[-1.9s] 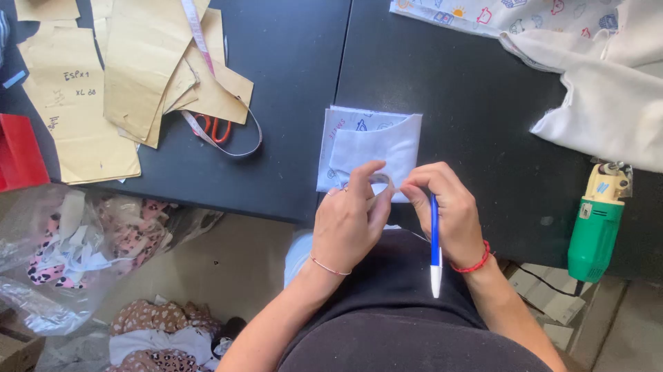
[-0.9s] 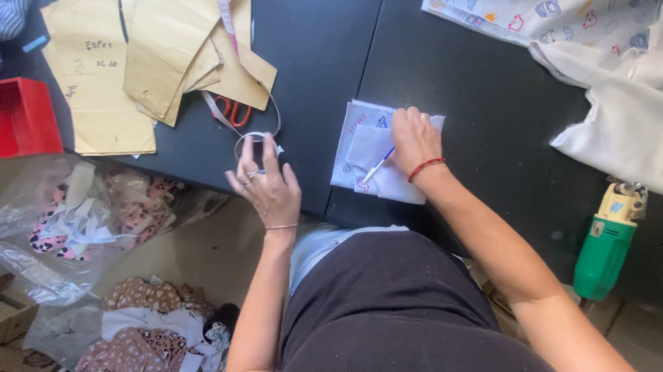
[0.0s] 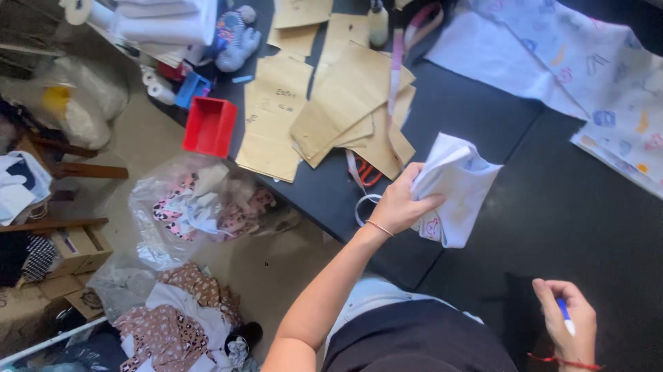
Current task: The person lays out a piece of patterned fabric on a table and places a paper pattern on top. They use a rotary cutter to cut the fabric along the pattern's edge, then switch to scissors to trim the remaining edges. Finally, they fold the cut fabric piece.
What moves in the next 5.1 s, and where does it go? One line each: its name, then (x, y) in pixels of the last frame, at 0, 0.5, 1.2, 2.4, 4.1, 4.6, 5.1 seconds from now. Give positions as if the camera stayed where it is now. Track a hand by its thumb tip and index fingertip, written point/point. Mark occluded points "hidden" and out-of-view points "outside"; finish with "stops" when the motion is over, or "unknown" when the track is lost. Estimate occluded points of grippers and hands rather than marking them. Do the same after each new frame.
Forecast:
blue and white pen: (566, 315) (509, 259) (484, 254) (466, 276) stops
small folded bundle of cut fabric: (456, 189) (295, 111) outside hidden hidden hidden hidden
large printed white fabric: (590, 77) (590, 77) (590, 77) outside outside outside outside
left hand: (440, 199)/(432, 178) (286, 114)/(274, 100) (181, 6)/outside (600, 125)/(600, 108) (499, 86)/(484, 54) (401, 222)/(380, 209) (470, 214)/(451, 191)
right hand: (537, 282)/(539, 291) (484, 234)/(488, 240) (484, 254)/(490, 254) outside unknown

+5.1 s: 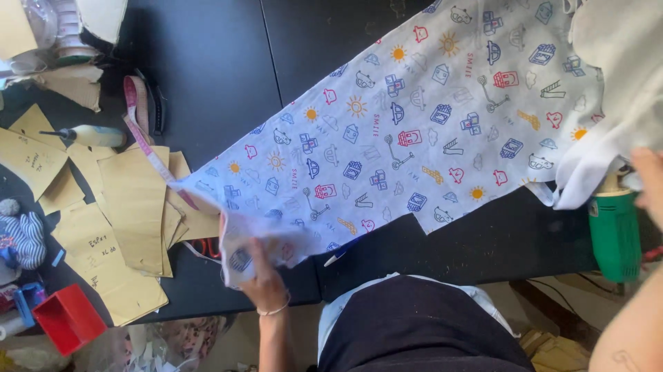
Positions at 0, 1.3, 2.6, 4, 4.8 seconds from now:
blue and white pen: (338, 255) (338, 255) (338, 255) (368, 229) (363, 226)
large printed white fabric: (425, 139) (450, 123) (456, 129) (453, 97) (453, 97)
left hand: (261, 243)/(239, 235) (412, 27)/(405, 20) (427, 23)/(425, 21) (358, 237)/(373, 238) (188, 289)/(187, 280)
right hand: (611, 145)/(621, 153) (517, 126)/(521, 115) (522, 134)/(538, 122) (378, 242)/(380, 238) (331, 257)/(332, 251)

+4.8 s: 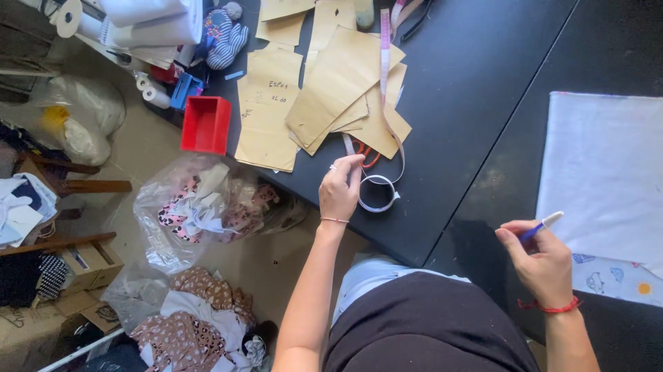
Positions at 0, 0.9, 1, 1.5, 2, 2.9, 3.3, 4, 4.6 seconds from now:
blue and white pen: (537, 229) (498, 207) (499, 205) (494, 202) (475, 182) (640, 239) outside outside outside
paper sleeve pattern marked 6: (340, 83) (339, 75) (334, 66) (401, 146) (413, 187) (603, 201) outside outside (660, 181)
left hand: (357, 167)/(363, 159) (311, 73)/(310, 80) (315, 81)/(312, 85) (365, 168)/(375, 164) (396, 177)/(407, 184) (579, 238)/(576, 220) (630, 146)/(635, 127) (590, 132)/(586, 119) (572, 133)/(572, 122)
right hand: (500, 232)/(505, 227) (468, 200)/(464, 201) (468, 200)/(464, 201) (464, 194)/(457, 197) (461, 186)/(455, 195) (594, 228)/(599, 233) (637, 259)/(634, 273) outside outside

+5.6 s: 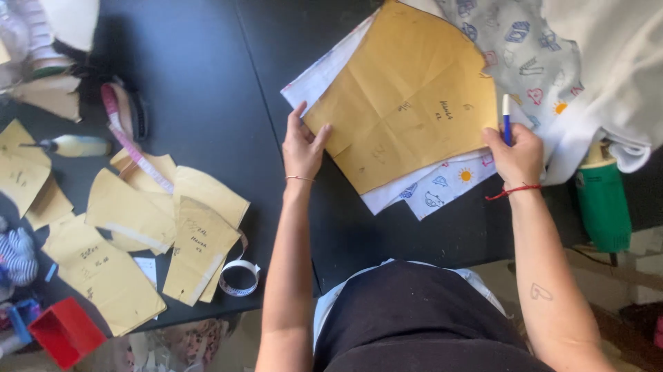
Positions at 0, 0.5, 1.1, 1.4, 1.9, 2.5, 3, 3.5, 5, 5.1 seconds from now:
blue and white pen: (507, 124) (400, 150) (251, 186) (240, 212) (209, 211) (369, 167) (429, 155) (503, 136) (508, 124) (508, 124)
paper sleeve pattern marked 6: (402, 101) (371, 162) (253, 190) stops
paper sleeve pattern marked 4: (215, 196) (215, 196) (215, 196) (170, 192) outside (297, 203) (377, 175) (420, 105) (398, 102) (396, 102)
small taped paper sleeve pattern marked 2XL: (200, 249) (200, 249) (212, 230) (188, 233) (193, 212) stops
left hand: (324, 126)/(302, 105) (265, 254)/(277, 240) (168, 221)/(168, 221) (135, 227)/(138, 221) outside (266, 232)/(282, 223) (351, 184)/(349, 167) (376, 58)/(377, 23) (327, 119)/(332, 113) (362, 132)/(367, 123)
right hand: (486, 129)/(495, 133) (450, 139)/(438, 115) (251, 195)/(242, 193) (236, 223)/(234, 216) (192, 217)/(190, 216) (320, 182)/(342, 170) (406, 159)/(420, 160) (473, 140)/(497, 128) (481, 133)/(492, 128) (481, 134)/(492, 130)

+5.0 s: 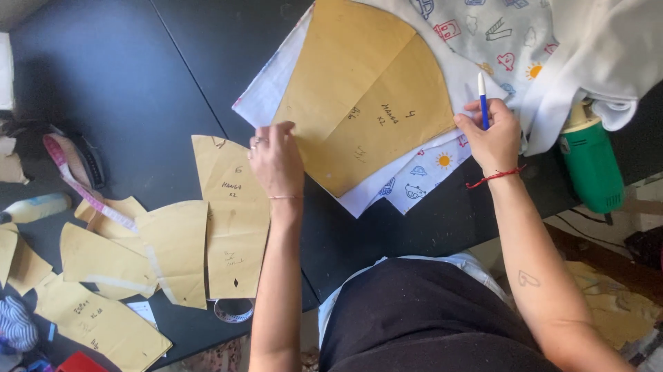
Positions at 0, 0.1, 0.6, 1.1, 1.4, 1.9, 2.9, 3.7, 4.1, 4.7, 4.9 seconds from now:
blue and white pen: (483, 103) (483, 103) (474, 108) (477, 113) (453, 182) (411, 192) (462, 136) (463, 132) (462, 130) (461, 110) (461, 107)
large printed white fabric: (477, 57) (477, 57) (477, 57) (477, 57) (472, 71) (476, 92) (466, 60) stops
paper sleeve pattern marked 4: (363, 98) (361, 99) (360, 94) (362, 94) (361, 100) (361, 100) (353, 114) (369, 101) (361, 105) stops
left hand: (289, 135)/(292, 129) (329, 143)/(331, 134) (388, 125)/(375, 84) (372, 116)/(356, 78) (263, 93)/(250, 74) (264, 85)/(256, 82) (276, 167)/(268, 148) (323, 145)/(303, 110) (257, 151)/(255, 140) (286, 167)/(270, 161) (303, 164)/(278, 133)
right hand: (456, 117)/(466, 111) (456, 119)/(466, 113) (452, 122)/(462, 118) (454, 124)/(464, 124) (436, 175)/(422, 179) (385, 178)/(388, 189) (436, 147)/(448, 146) (446, 125)/(454, 128) (443, 122)/(450, 121) stops

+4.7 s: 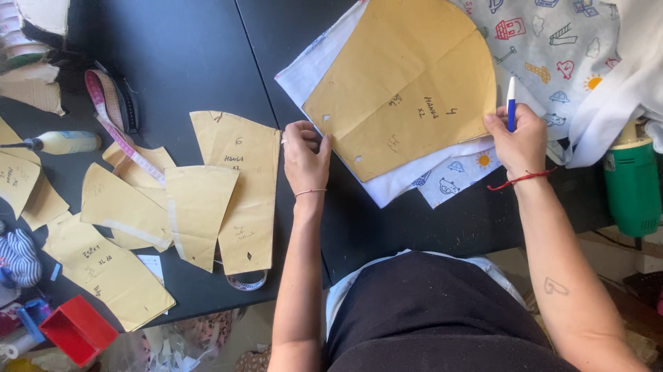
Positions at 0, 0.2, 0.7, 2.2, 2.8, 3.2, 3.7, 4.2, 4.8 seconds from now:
blue and white pen: (511, 109) (510, 106) (523, 105) (520, 109) (337, 76) outside outside (512, 36) (521, 171)
paper sleeve pattern marked 4: (406, 91) (406, 89) (405, 90) (409, 95) (416, 83) (401, 95) (397, 107) (395, 90) (392, 91)
left hand: (327, 138)/(312, 128) (342, 139)/(325, 101) (347, 146)/(332, 100) (355, 150)/(353, 115) (381, 156)/(343, 108) (381, 156)/(343, 106) (418, 64)/(405, 22) (443, 71)/(445, 45) (481, 141)/(479, 83)
right hand: (489, 118)/(495, 118) (486, 116)/(494, 115) (490, 120)/(503, 112) (492, 122)/(500, 116) (322, 89)/(320, 86) (374, 8)/(378, 6) outside (492, 30)/(493, 24) (506, 156)/(508, 151)

